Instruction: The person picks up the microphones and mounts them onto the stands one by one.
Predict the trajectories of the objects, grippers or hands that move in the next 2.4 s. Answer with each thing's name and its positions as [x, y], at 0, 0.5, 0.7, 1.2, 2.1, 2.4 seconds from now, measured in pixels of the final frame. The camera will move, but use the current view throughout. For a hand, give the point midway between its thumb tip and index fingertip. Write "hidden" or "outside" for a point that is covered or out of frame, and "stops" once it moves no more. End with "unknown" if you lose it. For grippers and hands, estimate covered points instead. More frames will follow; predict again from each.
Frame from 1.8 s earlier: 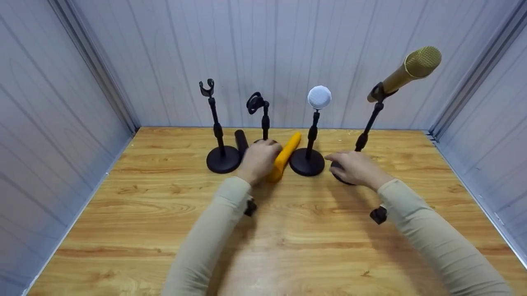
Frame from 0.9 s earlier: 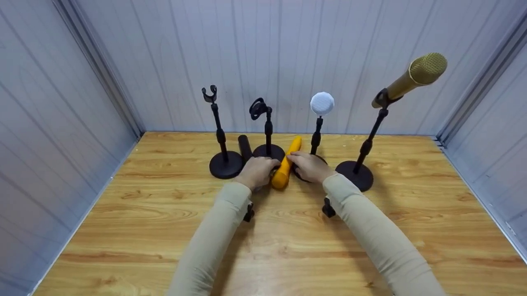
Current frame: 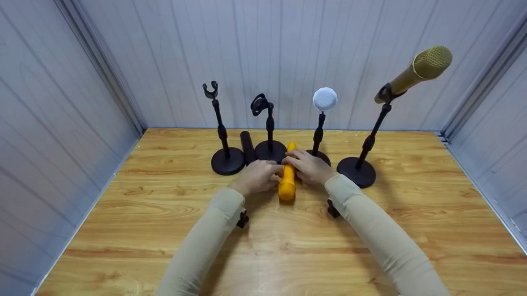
orange microphone: [288, 174] [293, 175] [299, 168] [301, 167] [322, 163] [331, 164]
left hand: [280, 178] [286, 174] [290, 169] [294, 169] [272, 132] [266, 122]
right hand: [284, 164] [286, 168] [286, 174] [288, 178] [314, 172] [323, 174]

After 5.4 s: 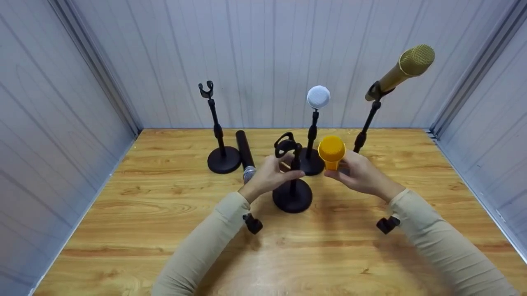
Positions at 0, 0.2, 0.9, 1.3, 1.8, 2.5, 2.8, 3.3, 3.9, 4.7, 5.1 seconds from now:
orange microphone: [331, 152] [335, 144] [338, 129] [341, 124] [318, 136] [316, 130] [316, 128] [320, 125] [317, 119] [320, 132] [320, 129]
black microphone stand with loop clip: [295, 168] [305, 176] [306, 178] [305, 178] [305, 179] [305, 178] [306, 178] [306, 178] [305, 179] [305, 175] [305, 175]
left hand: [300, 167] [308, 176] [311, 179] [310, 179] [310, 179] [310, 176] [310, 176] [310, 177] [310, 177] [308, 174] [308, 172]
right hand: [323, 165] [324, 158] [322, 140] [317, 130] [299, 136] [295, 137] [293, 137] [294, 138] [297, 146] [295, 145] [303, 143]

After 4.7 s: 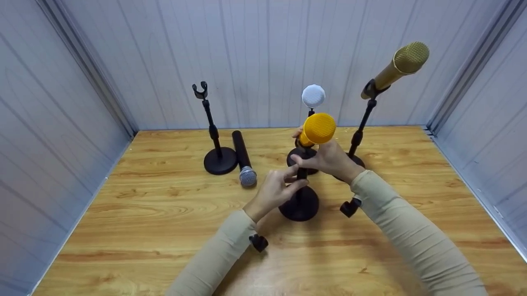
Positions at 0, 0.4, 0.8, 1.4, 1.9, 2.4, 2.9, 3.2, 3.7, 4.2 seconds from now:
left hand: [305, 174] [304, 172] [300, 162] [304, 165] [306, 167] [306, 168] [307, 171] [307, 169] stops
right hand: [291, 145] [299, 143] [321, 142] [305, 175] [293, 200] [298, 200] [297, 199] stops

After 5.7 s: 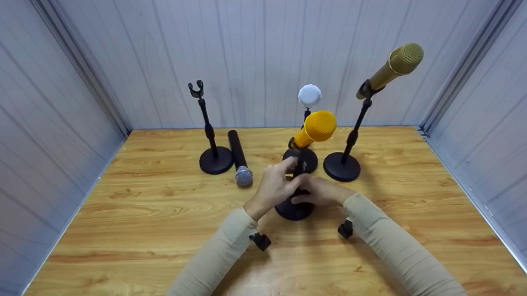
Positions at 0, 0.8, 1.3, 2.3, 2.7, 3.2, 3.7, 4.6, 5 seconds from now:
orange microphone: [315, 131] [315, 131] [315, 131] [310, 116] [313, 106] [315, 101] stops
left hand: [303, 171] [302, 171] [303, 167] [306, 156] [308, 149] stops

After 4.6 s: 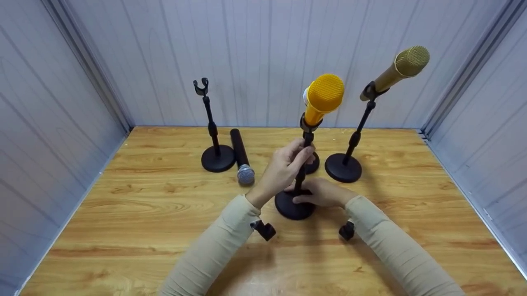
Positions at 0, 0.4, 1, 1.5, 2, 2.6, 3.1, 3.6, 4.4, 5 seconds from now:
left hand: [311, 149] [310, 150] [311, 148] [310, 149] [310, 152] [311, 154] [309, 155] [310, 155] [308, 156] [292, 187]
right hand: [286, 195] [290, 196] [297, 172] [293, 175] [295, 174] [292, 177] [291, 178] [291, 179] [291, 183] [297, 204]

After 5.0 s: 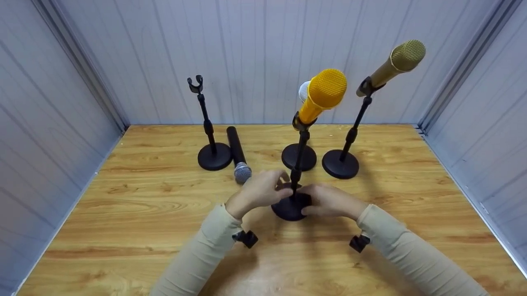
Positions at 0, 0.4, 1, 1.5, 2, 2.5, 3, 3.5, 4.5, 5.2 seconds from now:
orange microphone: [320, 96] [321, 97] [321, 97] [309, 91] [294, 75] [285, 69] [275, 64] [268, 59] stops
black microphone stand with loop clip: [296, 173] [296, 173] [296, 173] [289, 167] [280, 152] [275, 144] [268, 137] [264, 132] stops
left hand: [288, 184] [282, 202] [281, 201] [276, 194] [267, 182] [264, 173] [259, 166] [255, 160] [255, 160] [211, 145]
right hand: [294, 201] [293, 206] [295, 208] [288, 200] [280, 184] [275, 177] [269, 168] [265, 162] [264, 161] [247, 159]

